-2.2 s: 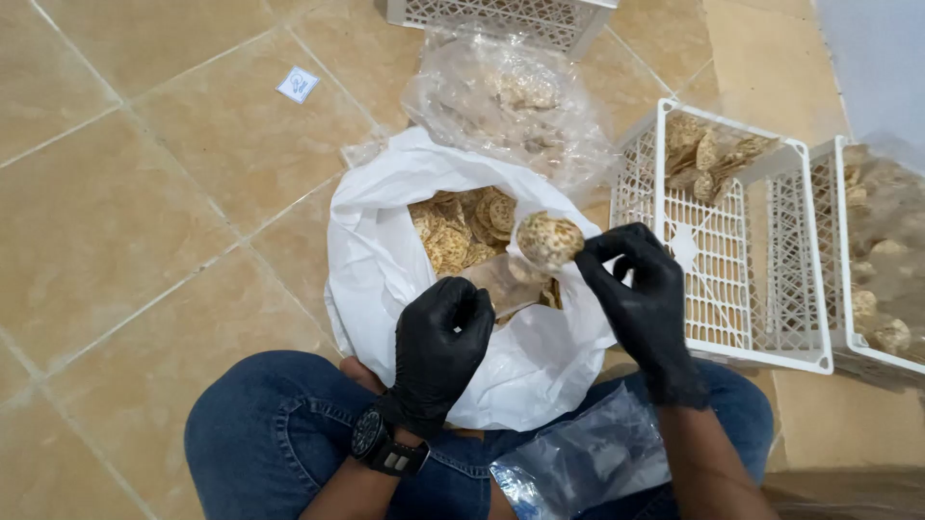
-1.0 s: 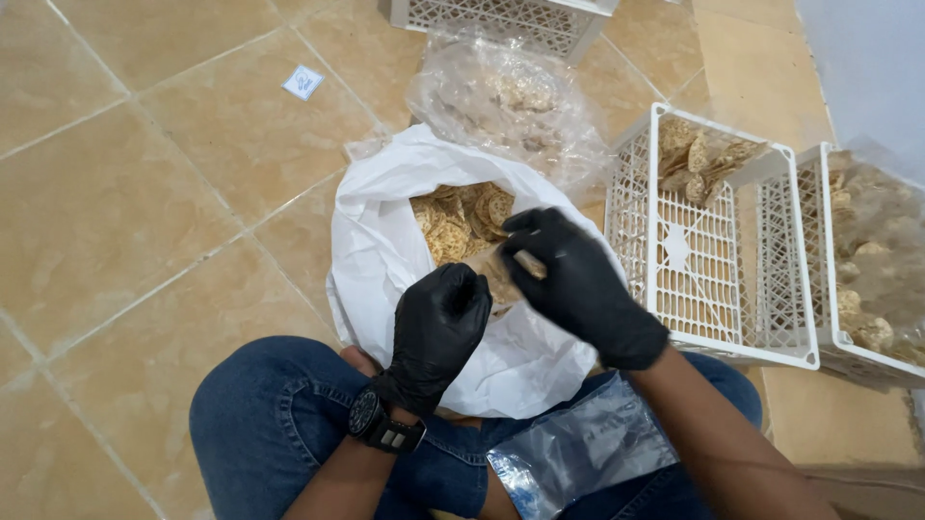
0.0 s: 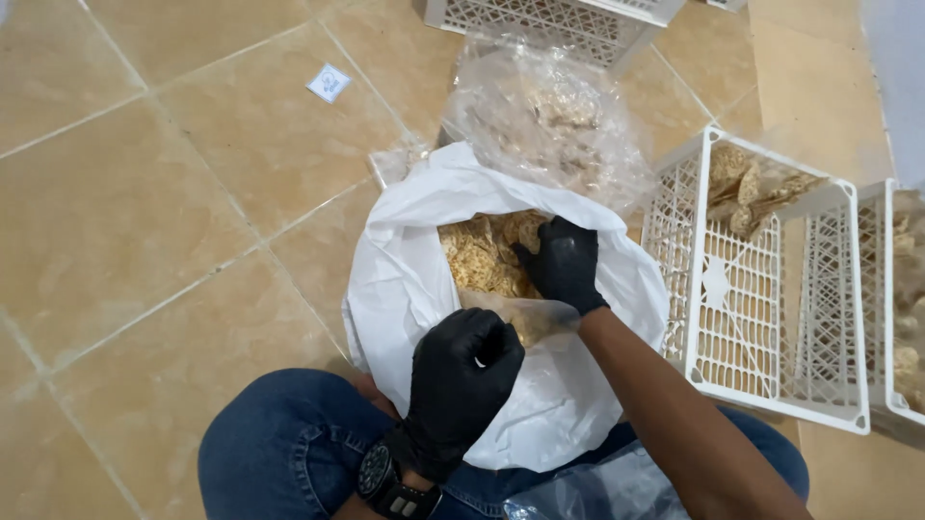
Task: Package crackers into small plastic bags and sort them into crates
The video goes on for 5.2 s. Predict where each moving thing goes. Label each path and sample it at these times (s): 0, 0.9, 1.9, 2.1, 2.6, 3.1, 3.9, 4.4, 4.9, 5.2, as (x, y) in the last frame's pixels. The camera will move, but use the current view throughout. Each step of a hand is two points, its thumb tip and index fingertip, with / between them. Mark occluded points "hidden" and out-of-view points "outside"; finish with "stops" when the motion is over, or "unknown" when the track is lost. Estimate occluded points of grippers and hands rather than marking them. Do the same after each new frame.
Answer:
small clear plastic bag of crackers: (523, 318) (538, 329) (528, 328) (523, 324) (530, 323) (530, 339) (524, 326) (535, 336) stops
left hand: (506, 334)/(488, 360) (508, 330)/(497, 356) (490, 324)/(480, 351) (484, 321)/(476, 352) (492, 322)/(485, 353) (507, 334)/(495, 360) (504, 328)/(493, 355) (497, 330)/(489, 361) stops
right hand: (514, 244)/(543, 239) (594, 331)/(602, 325) (609, 248)/(598, 247) (540, 302)/(542, 285) (558, 288)/(569, 293) (564, 337)/(569, 335) (516, 336)/(513, 329) (538, 316)/(542, 303) (536, 293)/(540, 292) (590, 297)/(602, 284)

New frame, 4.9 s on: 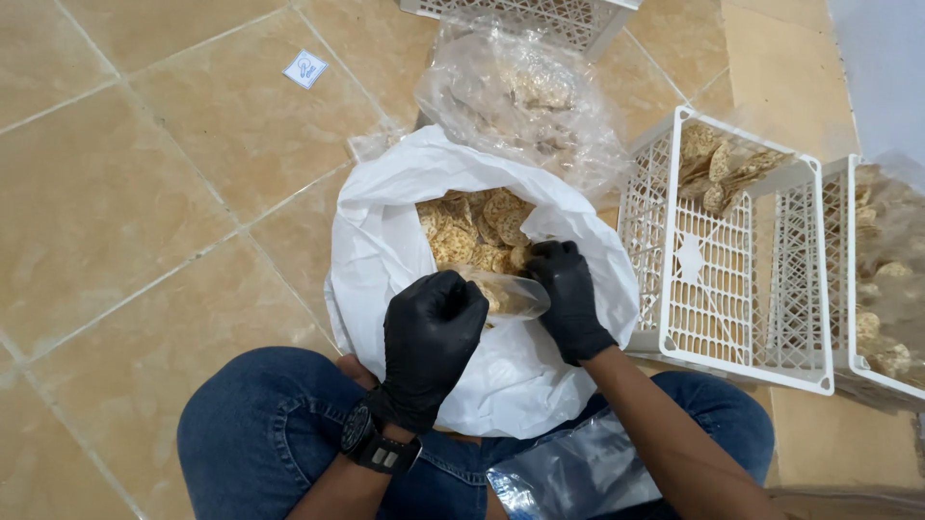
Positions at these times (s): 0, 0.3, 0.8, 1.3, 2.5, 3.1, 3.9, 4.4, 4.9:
left hand: (466, 289)/(459, 321) (471, 291)/(461, 325) (477, 292)/(467, 323) (474, 291)/(465, 322) (479, 292)/(469, 315) (484, 290)/(473, 312) (481, 287)/(469, 309) (481, 285)/(462, 313) (480, 285)/(473, 307)
right hand: (517, 272)/(522, 272) (563, 263)/(574, 250) (487, 304)/(489, 303) (540, 226)/(530, 215) (563, 276)/(559, 266) (499, 291)/(506, 293) (488, 222)/(503, 183) (505, 210)/(492, 191) (528, 218)/(544, 207)

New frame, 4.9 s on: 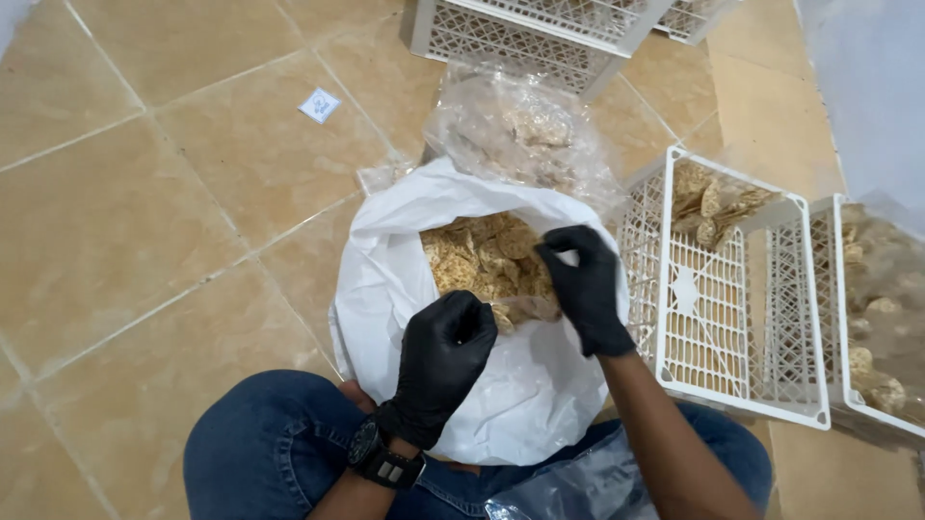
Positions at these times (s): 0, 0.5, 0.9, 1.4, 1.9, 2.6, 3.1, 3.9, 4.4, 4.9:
small clear plastic bag of crackers: (520, 311) (508, 319) (507, 314) (514, 317) (526, 330) (518, 320) (518, 327) (555, 333) (537, 337) (566, 355)
left hand: (485, 311)/(478, 332) (481, 309)/(473, 327) (491, 315)/(479, 334) (495, 311)/(480, 339) (506, 325)/(489, 351) (501, 319)/(480, 349) (494, 312)/(477, 346) (555, 383)/(541, 314) (537, 364)/(520, 318) (567, 416)/(564, 336)
right hand: (531, 249)/(546, 239) (534, 324)/(545, 332) (500, 327)/(507, 341) (534, 365)/(524, 331) (506, 382)/(519, 299) (511, 366)/(507, 353) (551, 323)/(544, 322) (621, 293)/(617, 290) (557, 312)/(557, 286) (588, 288)/(574, 294)

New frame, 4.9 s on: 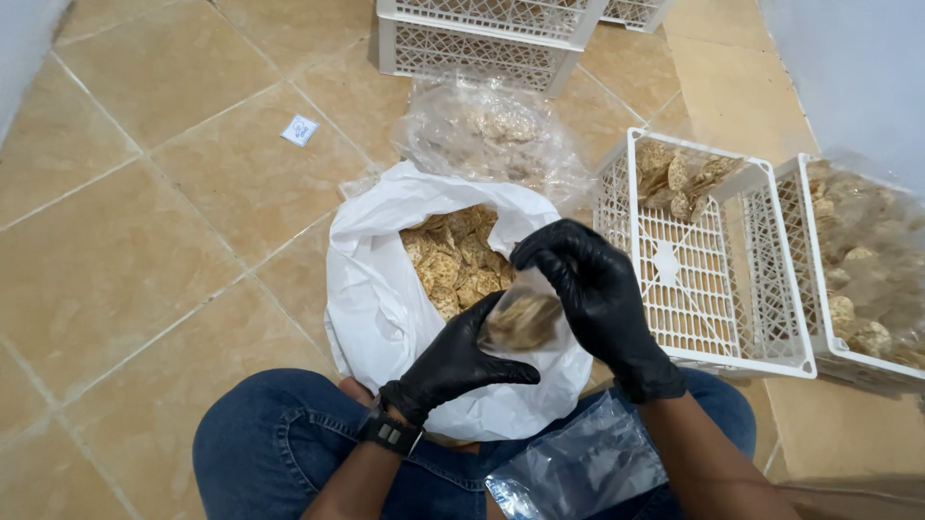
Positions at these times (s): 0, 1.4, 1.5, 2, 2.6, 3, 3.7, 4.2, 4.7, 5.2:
small clear plastic bag of crackers: (522, 316) (528, 310) (519, 313) (519, 312) (515, 318) (542, 319) (519, 316) (508, 302) (503, 301) (499, 313)
left hand: (535, 375)/(526, 305) (532, 366)/(519, 298) (532, 360)/(521, 298) (525, 347)/(524, 312) (529, 372)/(524, 316) (523, 376)/(523, 317) (526, 360)/(526, 316) (521, 338)/(510, 302) (505, 336)/(505, 299) (508, 339)/(495, 288)
right hand: (525, 250)/(515, 258) (527, 248)/(516, 246) (508, 257)/(496, 257) (521, 256)/(511, 259) (520, 270)/(523, 256) (547, 251)/(551, 237) (540, 254)/(534, 248) (535, 322)/(516, 318) (518, 338)/(489, 337) (545, 340)/(566, 280)

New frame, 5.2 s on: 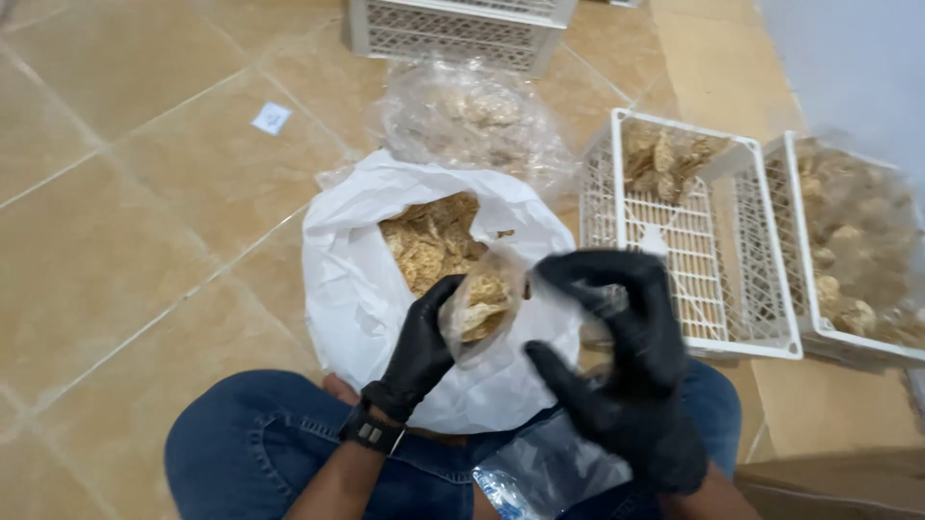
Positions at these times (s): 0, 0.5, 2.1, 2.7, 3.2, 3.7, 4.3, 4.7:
small clear plastic bag of crackers: (481, 305) (512, 331) (659, 165) (636, 166) (633, 189) stops
left hand: (490, 332)/(476, 280) (505, 354)/(495, 301) unknown
right hand: (519, 340)/(540, 276) (493, 336)/(506, 300) (614, 183)/(643, 166) (611, 197)/(637, 186) (611, 208)/(646, 194) (653, 231)/(672, 218) (624, 428)/(635, 405) (591, 419)/(609, 396)

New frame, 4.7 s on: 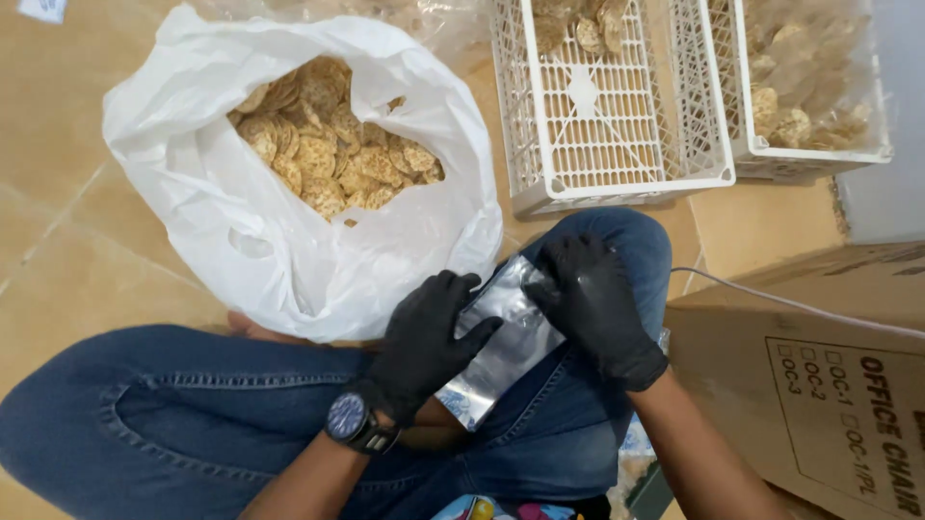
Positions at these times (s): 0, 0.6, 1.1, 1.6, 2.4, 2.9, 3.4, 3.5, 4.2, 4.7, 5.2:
empty small clear plastic bag: (494, 344) (513, 330) (580, 257) (564, 185) (458, 252) (433, 275) (455, 283) (459, 288) (428, 275) (227, 237) (294, 218)
left hand: (498, 316)/(480, 277) (482, 328)/(472, 299) (478, 351)/(475, 329) (465, 375)/(455, 253) (419, 268)/(426, 272) (414, 256)/(426, 256) (454, 317)/(456, 304) (456, 309)/(446, 307) (404, 270)/(379, 284) (206, 208)/(172, 238) (244, 216)/(232, 223)
right hand: (528, 290)/(543, 263) (549, 271)/(553, 256) (692, 190)/(666, 188) (641, 199)/(629, 188) (467, 268)/(482, 202) (465, 232)/(465, 245) (457, 236)/(472, 231) (462, 228)/(462, 242) (434, 301)/(447, 188) (401, 221)/(390, 176) (305, 175)/(303, 163)

